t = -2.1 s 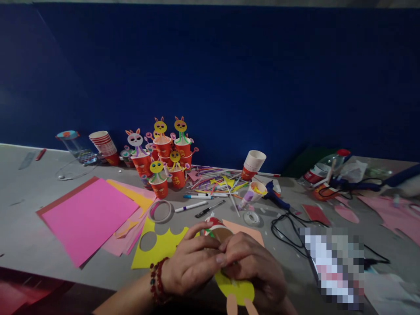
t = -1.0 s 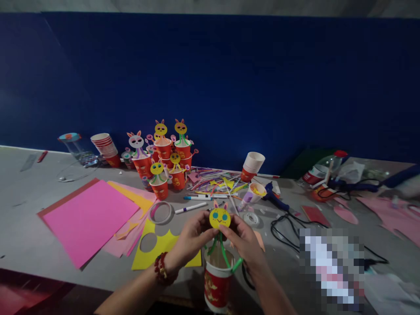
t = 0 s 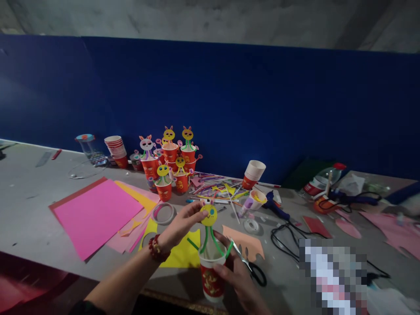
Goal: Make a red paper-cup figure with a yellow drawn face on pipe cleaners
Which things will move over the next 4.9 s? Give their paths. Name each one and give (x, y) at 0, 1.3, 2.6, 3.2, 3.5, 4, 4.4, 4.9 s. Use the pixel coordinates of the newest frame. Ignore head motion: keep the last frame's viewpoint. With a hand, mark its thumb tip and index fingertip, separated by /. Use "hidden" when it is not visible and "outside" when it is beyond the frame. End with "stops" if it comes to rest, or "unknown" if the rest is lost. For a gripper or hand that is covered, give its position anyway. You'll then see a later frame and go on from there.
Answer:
red paper-cup figure with yellow face and green stems: (212, 256) (214, 217) (221, 240) (220, 233) (220, 232) (216, 227) (216, 230) (219, 235)
left hand: (209, 211)/(210, 210) (212, 232)/(218, 213) (217, 257)/(220, 223) (206, 236)/(221, 219) (206, 233)/(222, 218) (220, 244)/(215, 211) (218, 246)/(214, 213) (214, 242)/(218, 221)
right hand: (217, 264)/(214, 231) (215, 224)/(214, 205) (225, 221)/(226, 231) (225, 218)/(228, 233) (224, 216)/(225, 227) (231, 216)/(224, 217) (224, 227)/(223, 228) (222, 224)/(220, 226)

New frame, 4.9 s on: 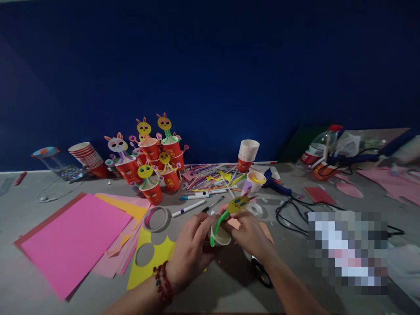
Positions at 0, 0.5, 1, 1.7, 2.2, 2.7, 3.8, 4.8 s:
red paper-cup figure with yellow face and green stems: (220, 233) (213, 225) (208, 221) (207, 218) (205, 223) (211, 229) (216, 233) (210, 214)
left hand: (215, 242)/(216, 217) (218, 239)/(209, 209) (213, 241)/(201, 202) (188, 215)/(188, 206) (198, 224)/(194, 221) (201, 232)/(194, 231) (206, 236)/(202, 232) (208, 231)/(207, 212)
right hand: (222, 220)/(220, 221) (221, 218)/(219, 216) (236, 217)/(235, 201) (212, 242)/(207, 210) (213, 247)/(208, 211) (218, 255)/(206, 225) unknown

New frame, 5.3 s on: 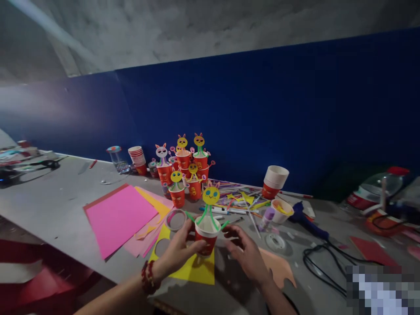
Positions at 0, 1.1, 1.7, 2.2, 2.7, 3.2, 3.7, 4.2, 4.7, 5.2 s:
red paper-cup figure with yellow face and green stems: (207, 227) (217, 240) (215, 239) (215, 239) (216, 236) (203, 233) (194, 232) (190, 236) (191, 232) (188, 231)
black-handled scissors: (269, 284) (269, 284) (269, 284) (269, 284) (269, 284) (269, 284) (269, 284) (272, 295) stops
left hand: (205, 241)/(205, 224) (205, 233)/(201, 241) (201, 233)/(199, 242) (203, 229)/(198, 241) (211, 248)/(211, 226) (201, 233)/(199, 228) (193, 228)/(188, 221) (190, 228)/(185, 218) (187, 226)/(185, 213) (233, 305)/(238, 295)
right hand: (225, 240)/(224, 229) (216, 258)/(217, 226) (213, 258)/(215, 227) (213, 258)/(214, 229) (211, 257)/(213, 232) (242, 226)/(237, 218) (276, 264)/(271, 255) (283, 300)/(279, 287) (270, 302)/(273, 286) (273, 306)/(273, 284)

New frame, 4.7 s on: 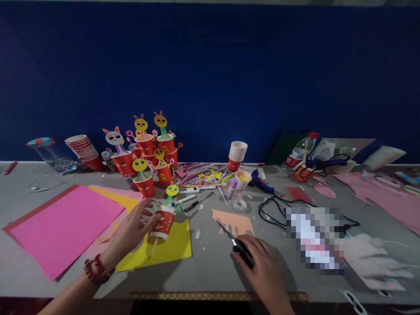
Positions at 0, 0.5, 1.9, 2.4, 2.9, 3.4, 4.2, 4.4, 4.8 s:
black-handled scissors: (238, 246) (234, 248) (235, 257) stops
peach paper piece with cut-out notches: (233, 222) (233, 222) (227, 223) (234, 224) (225, 217) (212, 218) stops
small pink paper scrap with cut-out holes: hidden hidden (180, 171) (180, 171) (180, 171) (178, 173) (194, 189) (191, 215) (195, 235)
left hand: (158, 213)/(156, 201) (207, 266)/(211, 257) (195, 289)/(206, 254) (191, 286)/(203, 254) (196, 289)/(203, 254) (199, 274)/(204, 251) (182, 243)/(185, 222) (186, 231)/(186, 215) (197, 233)/(189, 229)
right hand: (237, 251)/(238, 239) (239, 253)/(239, 237) (243, 228)/(238, 215) (248, 232)/(242, 223) (241, 221)/(233, 209) (183, 185)/(182, 182) (228, 197)/(210, 194) (232, 229)/(210, 219) (214, 238)/(212, 240)

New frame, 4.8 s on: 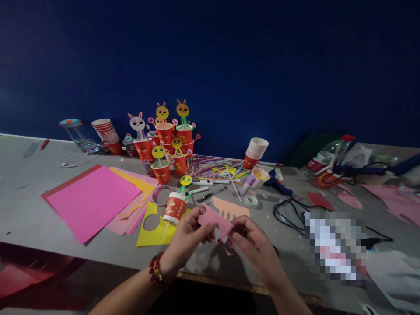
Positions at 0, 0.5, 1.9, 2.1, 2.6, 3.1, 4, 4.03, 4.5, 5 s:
black-handled scissors: (273, 250) (273, 250) (255, 247) (255, 248) (277, 253) (253, 242) (263, 237) stops
small pink paper scrap with cut-out holes: (217, 223) (214, 230) (213, 240) (212, 241) (217, 236) (219, 231) (236, 239) stops
left hand: (217, 222)/(207, 218) (219, 235)/(212, 237) (215, 228)/(207, 234) (214, 228)/(206, 233) (216, 231)/(210, 230) (221, 234)/(214, 229) (224, 233)/(215, 235) stops
right hand: (233, 229)/(230, 231) (226, 230)/(228, 241) (266, 257)/(264, 251) (265, 258)/(266, 256) (274, 263)/(272, 250) (239, 252)/(246, 231) (247, 236)/(256, 230) stops

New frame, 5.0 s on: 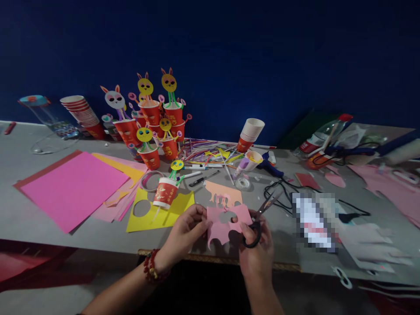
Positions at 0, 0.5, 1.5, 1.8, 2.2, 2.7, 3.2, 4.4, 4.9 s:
black-handled scissors: (256, 221) (256, 220) (229, 228) (245, 225) (235, 220) (237, 221) hidden (219, 236) (221, 236)
small pink paper scrap with cut-out holes: (227, 223) (226, 222) (216, 223) (214, 216) (216, 216) (216, 217) (215, 218) (211, 206) (212, 206)
left hand: (213, 219)/(207, 219) (214, 221)/(208, 219) (211, 219)/(210, 217) (210, 218)/(205, 210) (212, 218)/(206, 210) (215, 219)/(208, 210) (217, 224)/(214, 225) (217, 210)/(217, 210) (217, 211)/(218, 212)
right hand: (240, 219)/(248, 213) (239, 218)/(247, 211) (223, 232)/(226, 217) (229, 225)/(240, 209) (219, 226)/(229, 212) (221, 223)/(230, 210) unknown

